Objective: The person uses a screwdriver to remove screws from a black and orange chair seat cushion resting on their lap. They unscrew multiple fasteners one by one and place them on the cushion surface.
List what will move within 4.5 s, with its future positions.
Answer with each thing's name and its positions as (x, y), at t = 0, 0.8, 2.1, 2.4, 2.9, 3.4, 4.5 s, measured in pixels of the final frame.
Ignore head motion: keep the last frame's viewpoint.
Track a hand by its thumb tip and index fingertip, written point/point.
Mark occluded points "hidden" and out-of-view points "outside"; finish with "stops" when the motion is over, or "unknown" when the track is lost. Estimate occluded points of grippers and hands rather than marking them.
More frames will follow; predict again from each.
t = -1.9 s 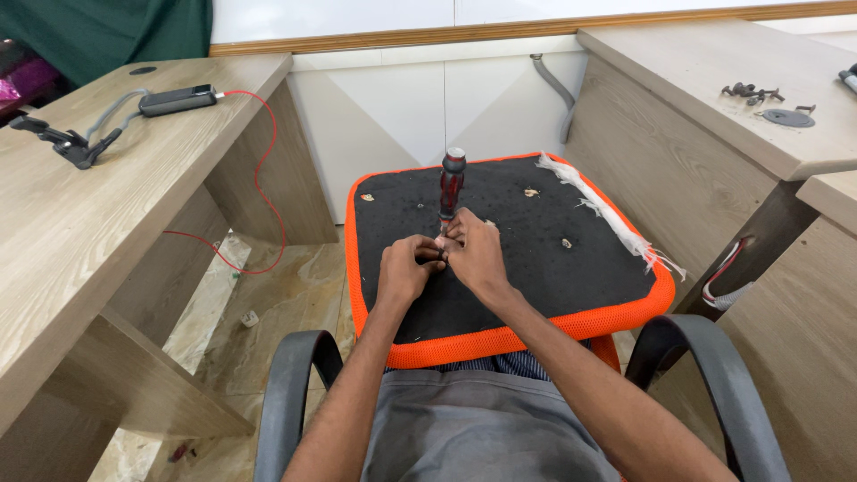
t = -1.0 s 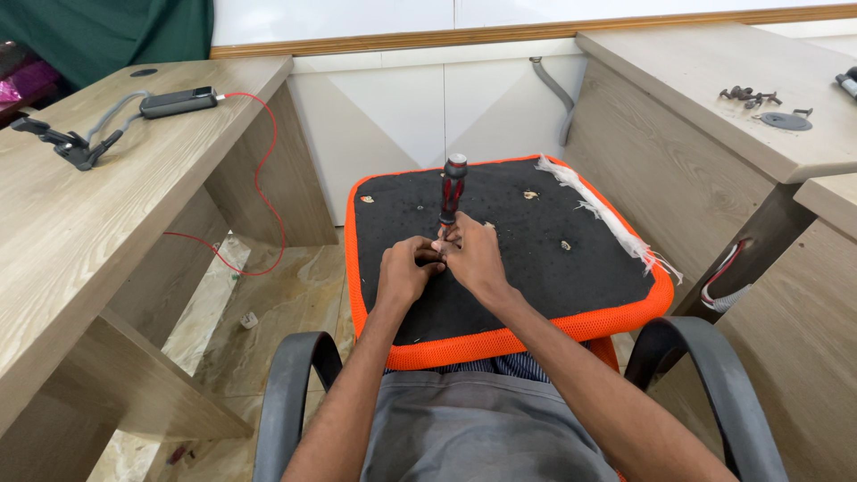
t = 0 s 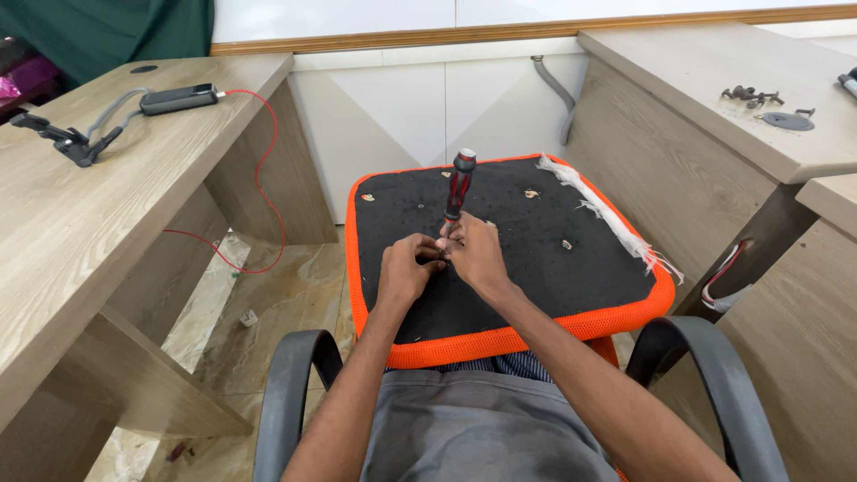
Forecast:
red and black screwdriver: (457, 194) (457, 191) (456, 196) (442, 192) (432, 196) (453, 194) (433, 202)
right hand: (438, 239)/(447, 237) (438, 240)/(444, 237) (440, 239)/(446, 235) (442, 236)/(436, 226) (439, 229)/(433, 224) (442, 233)/(443, 223) (436, 235)/(432, 228)

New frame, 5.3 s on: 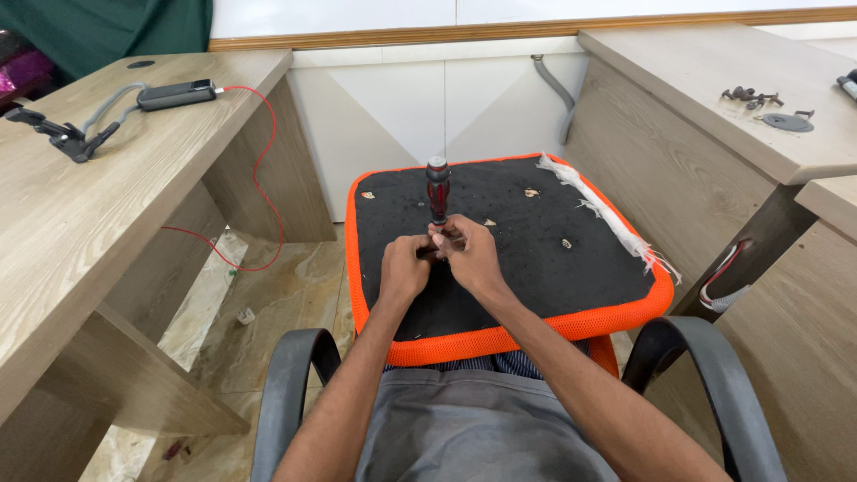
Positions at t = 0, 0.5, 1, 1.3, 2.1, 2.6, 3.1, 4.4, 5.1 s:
red and black screwdriver: (438, 199) (465, 201) (464, 198) (456, 200) (453, 199) (520, 247) (538, 307) (558, 261) (563, 236)
black and orange seat cushion: (505, 252) (505, 252) (505, 252) (505, 252) (505, 252) (505, 252) (505, 252) (474, 244) (463, 246)
left hand: (435, 252)/(441, 245) (444, 255)/(440, 248) (442, 252)/(441, 244) (439, 251)/(436, 247) (437, 250)/(442, 243) (428, 242)/(436, 238) (411, 263)/(432, 239) (375, 261)/(366, 273) (375, 283)/(367, 294)
right hand: (433, 236)/(431, 228) (444, 236)/(454, 235) (446, 235)/(448, 230) (440, 237)/(446, 234) (438, 237)/(445, 234) (472, 241)/(472, 241) (521, 283)/(531, 272) (562, 245)/(579, 253) (564, 223)/(579, 232)

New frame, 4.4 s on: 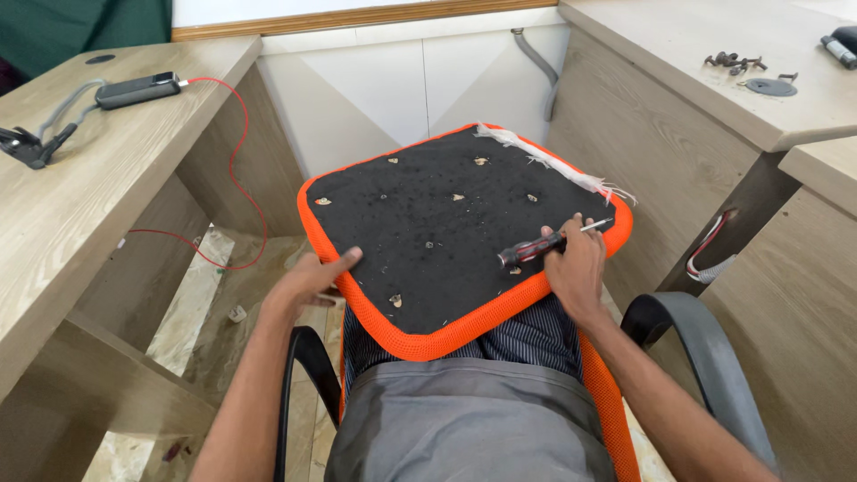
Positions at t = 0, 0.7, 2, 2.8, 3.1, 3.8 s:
red and black screwdriver: (542, 246) (548, 221) (549, 250) (536, 231) (505, 226) (506, 244)
black and orange seat cushion: (455, 233) (444, 235) (450, 250) stops
left hand: (355, 254)/(348, 266) (356, 277)/(349, 288) (336, 270)/(309, 234) (493, 286)/(499, 282) (498, 305)/(500, 294) (490, 308)/(499, 299)
right hand: (546, 230)/(563, 238) (548, 207)/(563, 216) (527, 232)/(542, 240) (483, 240)/(503, 259) (493, 238)/(498, 248) (499, 277)/(490, 260)

